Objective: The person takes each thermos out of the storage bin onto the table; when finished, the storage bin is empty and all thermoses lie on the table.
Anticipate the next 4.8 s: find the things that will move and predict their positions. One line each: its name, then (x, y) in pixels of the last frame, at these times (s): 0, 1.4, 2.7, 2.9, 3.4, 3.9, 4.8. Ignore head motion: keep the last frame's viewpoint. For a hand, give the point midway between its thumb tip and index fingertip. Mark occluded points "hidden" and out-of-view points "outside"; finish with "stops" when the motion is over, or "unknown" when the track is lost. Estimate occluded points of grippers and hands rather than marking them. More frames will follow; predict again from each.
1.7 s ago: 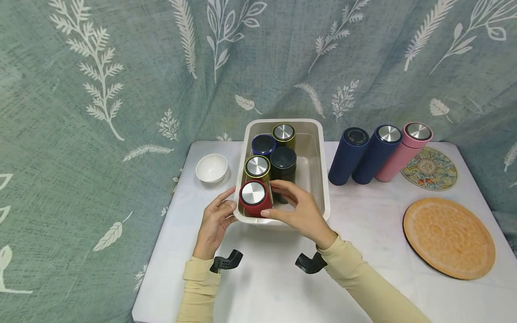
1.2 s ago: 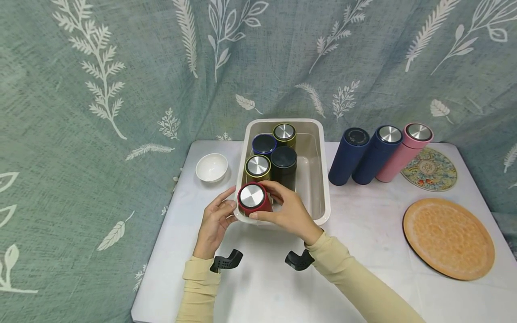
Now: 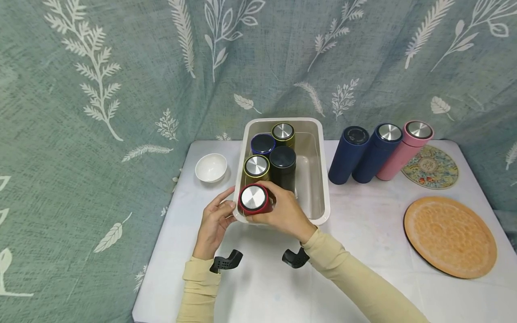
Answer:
red thermos: (256, 201) (286, 192) (374, 181) (371, 181) (361, 186) (356, 185) (352, 183)
right hand: (242, 202) (273, 188) (372, 164) (368, 164) (355, 168) (352, 169) (346, 167)

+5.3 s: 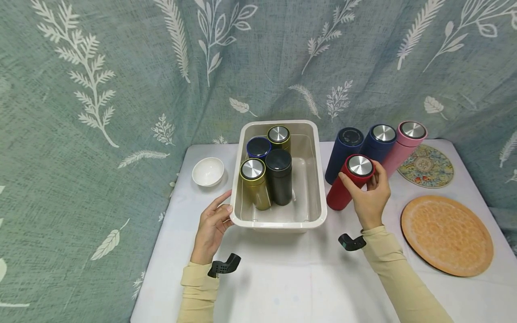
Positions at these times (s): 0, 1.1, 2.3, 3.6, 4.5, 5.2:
red thermos: (349, 183) (411, 181) (409, 180) stops
right hand: (344, 167) (415, 162) (413, 160) (354, 140) (281, 149) (270, 160)

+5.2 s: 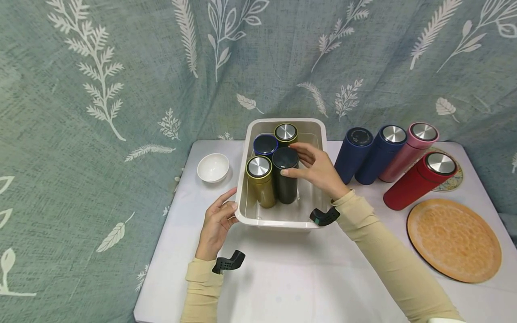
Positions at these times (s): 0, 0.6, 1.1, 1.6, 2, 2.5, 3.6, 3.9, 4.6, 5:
black thermos: (286, 176) (286, 176) (286, 176) (288, 176) (289, 177) (294, 177) (306, 181) (327, 173) (362, 172) (382, 171)
right hand: (277, 158) (275, 160) (274, 163) (276, 163) (278, 163) (284, 162) (302, 166) (326, 158) (369, 154) (399, 148)

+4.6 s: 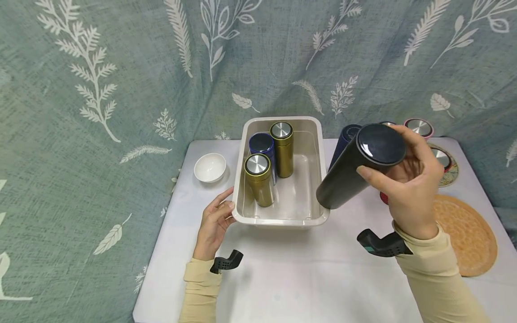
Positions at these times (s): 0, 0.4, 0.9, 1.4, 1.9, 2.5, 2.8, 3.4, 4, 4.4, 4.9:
black thermos: (356, 169) (377, 167) (385, 171) (378, 177) stops
right hand: (363, 151) (392, 144) (394, 152) (376, 160) (376, 160) (378, 160) (379, 158) (381, 157) (386, 159) stops

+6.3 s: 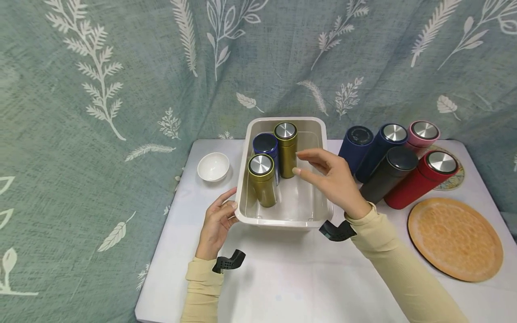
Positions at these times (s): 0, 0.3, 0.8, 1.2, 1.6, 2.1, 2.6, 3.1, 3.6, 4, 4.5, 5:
gold thermos: (263, 180) (263, 180) (263, 180) (263, 180) (262, 181) (262, 182) (261, 183) (264, 183) (269, 182) (272, 184) (279, 187) (284, 187)
right hand: (287, 163) (270, 162) (264, 164) (260, 167) (258, 168) (253, 169) (248, 172) (250, 172) (257, 172) (262, 173) (267, 175) (274, 174)

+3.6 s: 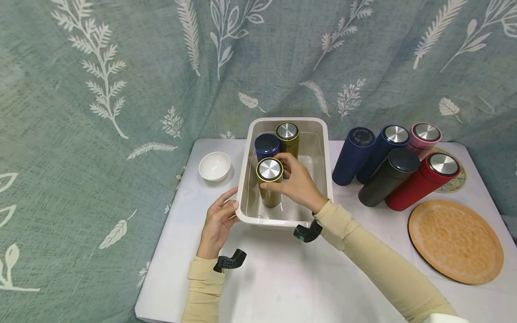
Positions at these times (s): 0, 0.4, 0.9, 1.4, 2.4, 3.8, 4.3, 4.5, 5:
gold thermos: (271, 182) (273, 183) (281, 187) (286, 186) (317, 172) (371, 173) (354, 180) stops
right hand: (258, 171) (264, 173) (268, 175) (276, 174) (315, 159) (374, 152) (350, 160) (345, 162) (344, 162)

